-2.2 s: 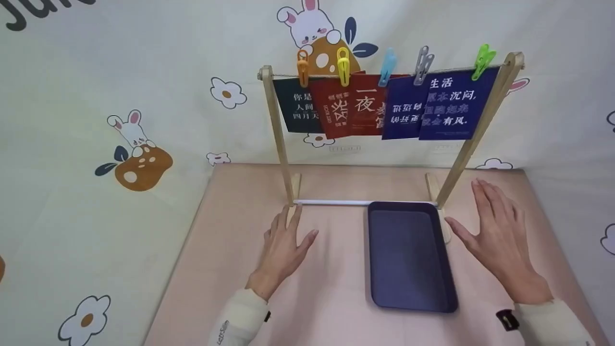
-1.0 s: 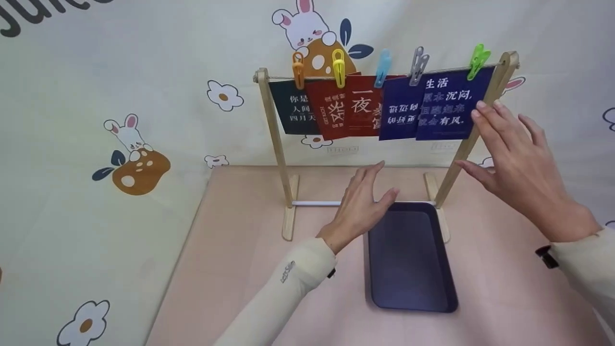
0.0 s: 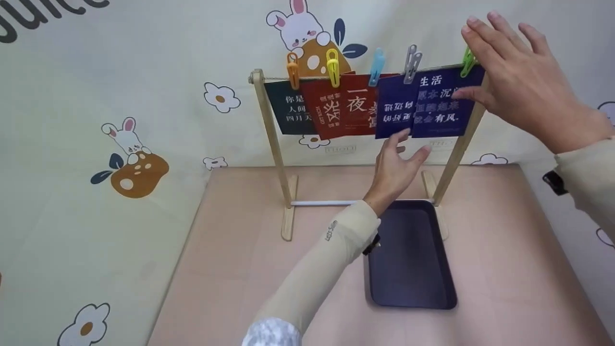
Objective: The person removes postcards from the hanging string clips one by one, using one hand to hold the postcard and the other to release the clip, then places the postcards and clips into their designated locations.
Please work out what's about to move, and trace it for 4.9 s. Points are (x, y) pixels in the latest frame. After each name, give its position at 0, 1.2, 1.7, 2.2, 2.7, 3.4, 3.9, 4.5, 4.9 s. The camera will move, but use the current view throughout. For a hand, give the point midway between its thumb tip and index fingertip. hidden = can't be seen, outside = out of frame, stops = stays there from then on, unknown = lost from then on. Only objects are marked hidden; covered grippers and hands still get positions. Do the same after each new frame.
blue postcard reading 生活原本沉闷: (445, 102) (448, 105) (449, 106) (445, 115) (426, 138) (375, 180) (348, 199) (333, 227) (330, 238)
green clothespin: (469, 61) (470, 58) (470, 60) (467, 56) (450, 68) (413, 115) (397, 156) (392, 186) (392, 204)
left hand: (414, 141) (422, 134) (424, 136) (423, 147) (406, 167) (361, 208) (333, 226) (319, 251) (316, 261)
right hand: (459, 66) (468, 47) (470, 51) (470, 43) (456, 62) (416, 116) (403, 156) (395, 188) (396, 205)

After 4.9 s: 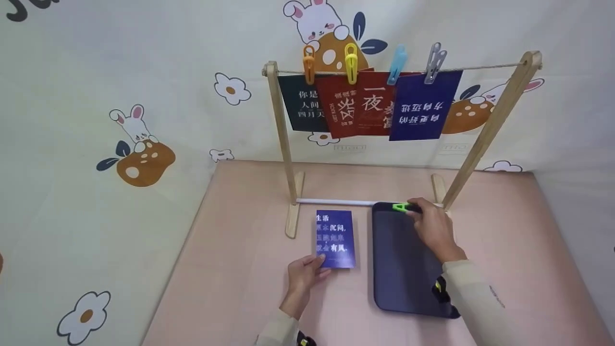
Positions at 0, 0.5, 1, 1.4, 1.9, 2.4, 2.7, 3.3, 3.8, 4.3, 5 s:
green clothespin: (402, 208) (400, 225) (402, 228) stops
left hand: (320, 261) (317, 266) (318, 267) (316, 265) (316, 267) (325, 267) (334, 261) (346, 251) (357, 239) (376, 221) (387, 171)
right hand: (405, 208) (403, 226) (404, 230) (403, 232) (405, 234) (401, 231) (399, 231) (403, 227) (408, 212) (417, 191) (423, 149)

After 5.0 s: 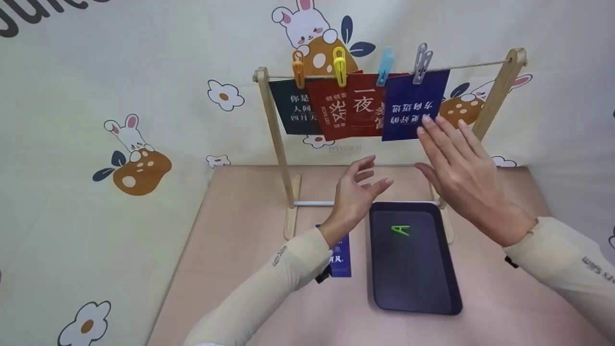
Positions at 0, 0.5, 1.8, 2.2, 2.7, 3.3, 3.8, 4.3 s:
blue postcard reading 向更好的方向迈进: (414, 106) (414, 106) (417, 112) (416, 112) (417, 116) (419, 124) (410, 139) (398, 158)
gray clothespin: (422, 63) (422, 63) (421, 63) (422, 67) (423, 67) (433, 55) (440, 65) (430, 94)
left hand: (380, 171) (384, 146) (389, 123) (388, 124) (388, 126) (389, 136) (380, 150) (369, 168)
right hand: (414, 148) (420, 111) (413, 47) (416, 50) (421, 51) (436, 43) (443, 56) (434, 90)

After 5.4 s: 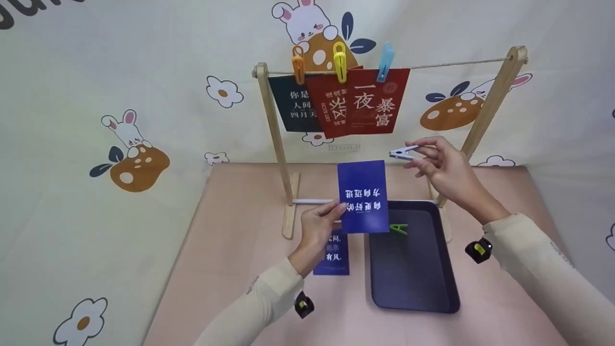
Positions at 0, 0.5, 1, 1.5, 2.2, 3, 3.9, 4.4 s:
blue postcard reading 向更好的方向迈进: (363, 197) (356, 213) (345, 229) (336, 239) (331, 245) stops
gray clothespin: (406, 153) (398, 182) (398, 205) (396, 226) (396, 239) stops
left hand: (340, 205) (334, 221) (325, 237) (319, 246) (313, 253) (308, 254) stops
right hand: (408, 154) (401, 184) (402, 209) (400, 228) (400, 240) (403, 241) (407, 242) (410, 243)

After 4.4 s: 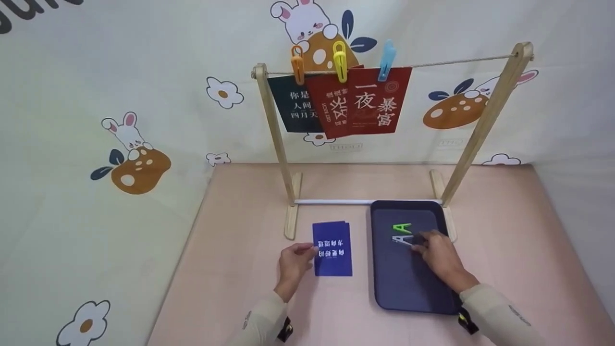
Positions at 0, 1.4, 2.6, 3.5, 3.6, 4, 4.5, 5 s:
left hand: (311, 251) (323, 215) (336, 172) (347, 133) (348, 132) (349, 126) (350, 132) (349, 137)
right hand: (413, 244) (408, 211) (398, 131) (396, 62) (393, 60) (384, 54) (379, 45) (379, 54)

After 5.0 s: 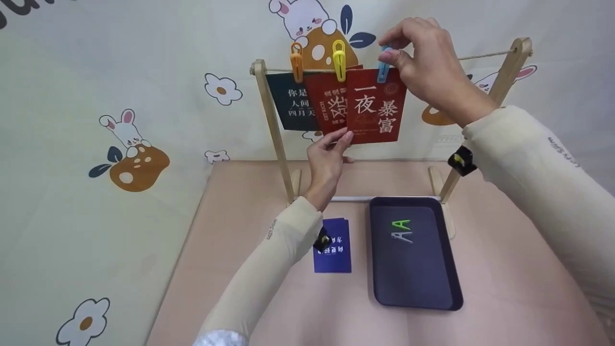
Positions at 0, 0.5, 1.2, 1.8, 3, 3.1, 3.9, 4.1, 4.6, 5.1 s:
red postcard reading 一夜暴富: (375, 106) (376, 107) (382, 119) (367, 139) (349, 175) (346, 180) (339, 221) (335, 229) (333, 244) (332, 254)
light blue clothespin: (384, 63) (386, 65) (395, 56) (412, 74) (397, 140) (394, 148) (396, 197) (394, 211) (396, 239) (400, 251)
left hand: (348, 134) (349, 136) (352, 148) (339, 168) (326, 202) (324, 206) (321, 244) (316, 250) (314, 265) (314, 272)
right hand: (378, 50) (383, 46) (397, 37) (416, 63) (404, 139) (403, 148) (401, 197) (401, 211) (402, 239) (404, 251)

